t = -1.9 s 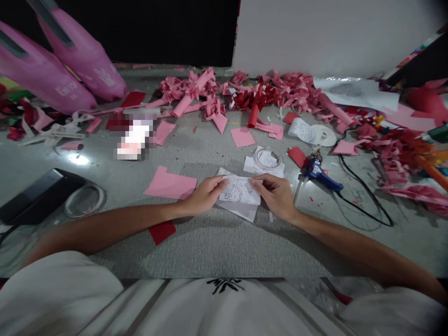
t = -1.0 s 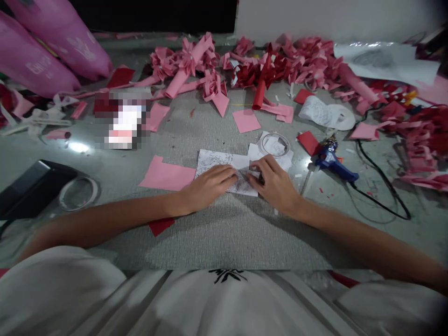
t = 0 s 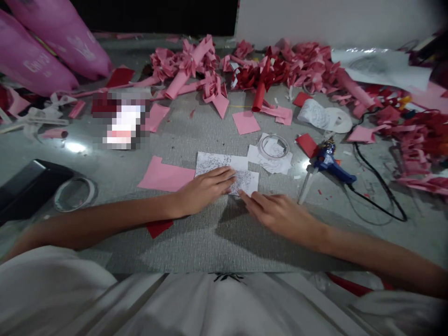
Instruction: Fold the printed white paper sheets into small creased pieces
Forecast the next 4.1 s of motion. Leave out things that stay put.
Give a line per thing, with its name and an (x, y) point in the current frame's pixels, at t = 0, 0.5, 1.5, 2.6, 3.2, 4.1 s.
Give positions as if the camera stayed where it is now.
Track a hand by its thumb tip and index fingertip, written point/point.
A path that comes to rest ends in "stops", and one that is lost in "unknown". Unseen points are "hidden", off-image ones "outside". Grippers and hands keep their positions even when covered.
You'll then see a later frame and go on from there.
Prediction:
printed white paper piece: (242, 182) (240, 182) (238, 180) (233, 184) (246, 191) (235, 198)
printed white paper sheet: (217, 162) (217, 162) (217, 162) (217, 162) (217, 162) (236, 174)
left hand: (228, 190)/(238, 180) (211, 204)/(222, 192) (234, 188)/(229, 154) (238, 200)/(233, 200) (228, 195)/(231, 197) (235, 186)/(243, 173)
right hand: (260, 206)/(248, 199) (262, 206)/(244, 197) (257, 174)/(259, 177) (248, 199)/(241, 199) (270, 178)/(265, 177) (248, 199)/(240, 182)

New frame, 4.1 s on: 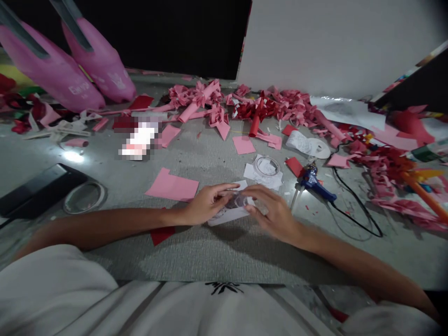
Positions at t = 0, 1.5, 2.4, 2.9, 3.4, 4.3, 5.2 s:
printed white paper piece: (233, 207) (247, 211) (231, 205) stops
printed white paper sheet: (234, 187) (194, 182) stops
left hand: (234, 196)/(240, 186) (240, 207)/(242, 182) (229, 196)/(231, 188) (230, 196)/(231, 177) (230, 204)/(236, 187) stops
right hand: (244, 208)/(238, 193) (249, 192)/(250, 196) (240, 216)/(233, 194) (241, 214)/(233, 191) (241, 216)/(235, 188) stops

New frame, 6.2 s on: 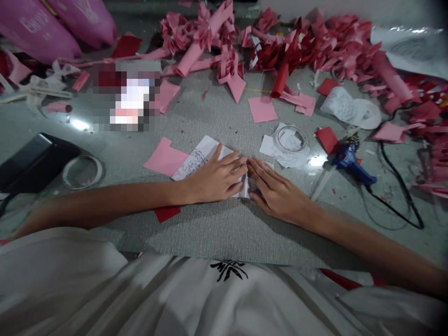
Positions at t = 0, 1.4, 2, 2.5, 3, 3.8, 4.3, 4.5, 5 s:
printed white paper piece: (246, 183) (254, 184) (253, 189) (253, 190) (253, 189) (251, 182) (252, 179) (253, 179) (258, 199)
left hand: (241, 181)/(247, 169) (247, 182)/(246, 179) (245, 179)/(244, 175) (243, 182)/(244, 171) (244, 180)/(245, 171) (239, 172)/(234, 168) (245, 183)/(249, 171) (246, 182)/(253, 171) (249, 178)/(245, 178)
right hand: (251, 193)/(246, 166) (272, 182)/(263, 179) (260, 179)/(249, 168) (259, 175)/(244, 162) (284, 186)/(257, 177) (262, 184)/(261, 175) (265, 182)/(257, 167) (264, 183)/(258, 162) (285, 188)/(275, 181)

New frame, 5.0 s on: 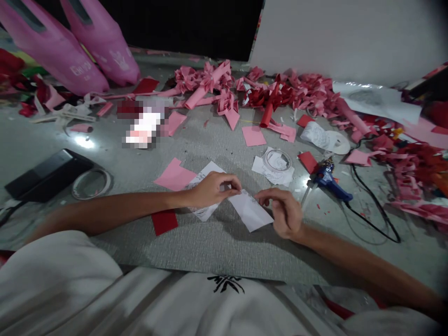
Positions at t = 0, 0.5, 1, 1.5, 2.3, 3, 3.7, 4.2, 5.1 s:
printed white paper piece: (250, 211) (240, 210) (240, 214) (241, 213) (244, 198) (240, 196) stops
left hand: (242, 191)/(239, 192) (242, 190)/(242, 191) (243, 193)/(240, 191) (243, 193)/(241, 191) (239, 197)/(241, 186) (234, 191)/(242, 183) stops
right hand: (273, 200)/(264, 194) (244, 217)/(246, 186) (245, 216)/(247, 180) (247, 209)/(243, 190) (261, 186)/(255, 179) (249, 205)/(241, 181) stops

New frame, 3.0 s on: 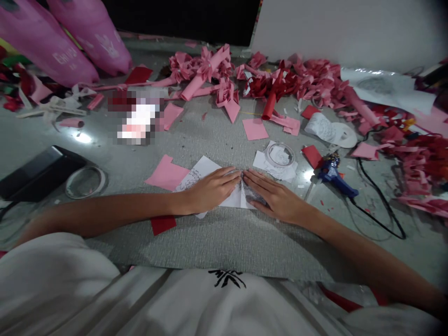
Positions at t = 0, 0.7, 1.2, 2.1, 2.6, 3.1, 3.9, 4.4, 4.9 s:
printed white paper piece: (241, 193) (240, 193) (240, 192) (240, 192) (242, 185) (242, 185) (253, 174) (256, 173) (263, 178)
right hand: (250, 203)/(242, 177) (247, 201)/(241, 179) (248, 203)/(241, 178) (247, 202)/(241, 177) (250, 201)/(239, 180) (251, 202)/(241, 181) (251, 200)/(240, 185) (252, 203)/(240, 188) (256, 202)/(246, 192)

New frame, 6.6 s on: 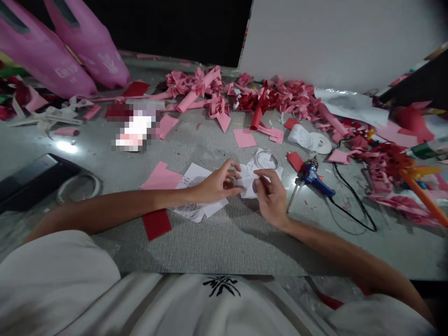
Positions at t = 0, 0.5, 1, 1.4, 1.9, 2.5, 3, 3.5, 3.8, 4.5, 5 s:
printed white paper piece: (251, 186) (248, 182) (244, 172) (246, 186) (247, 182) (246, 183) (245, 184) (244, 184) (245, 183) (244, 182) (244, 186)
left hand: (246, 193)/(239, 174) (245, 181)/(239, 165) (245, 176)/(236, 178) (247, 191)/(231, 197) (245, 183)/(246, 185) (244, 177)/(241, 186) (245, 180)/(244, 185) stops
right hand: (258, 179)/(254, 172) (259, 192)/(249, 180) (245, 196)/(235, 192) (246, 192)/(248, 183) (252, 180)/(255, 187) (253, 179)/(255, 187) (254, 179)/(257, 189) (252, 181)/(253, 185) (254, 179)/(254, 183) (254, 179)/(254, 184) (252, 181)/(250, 183)

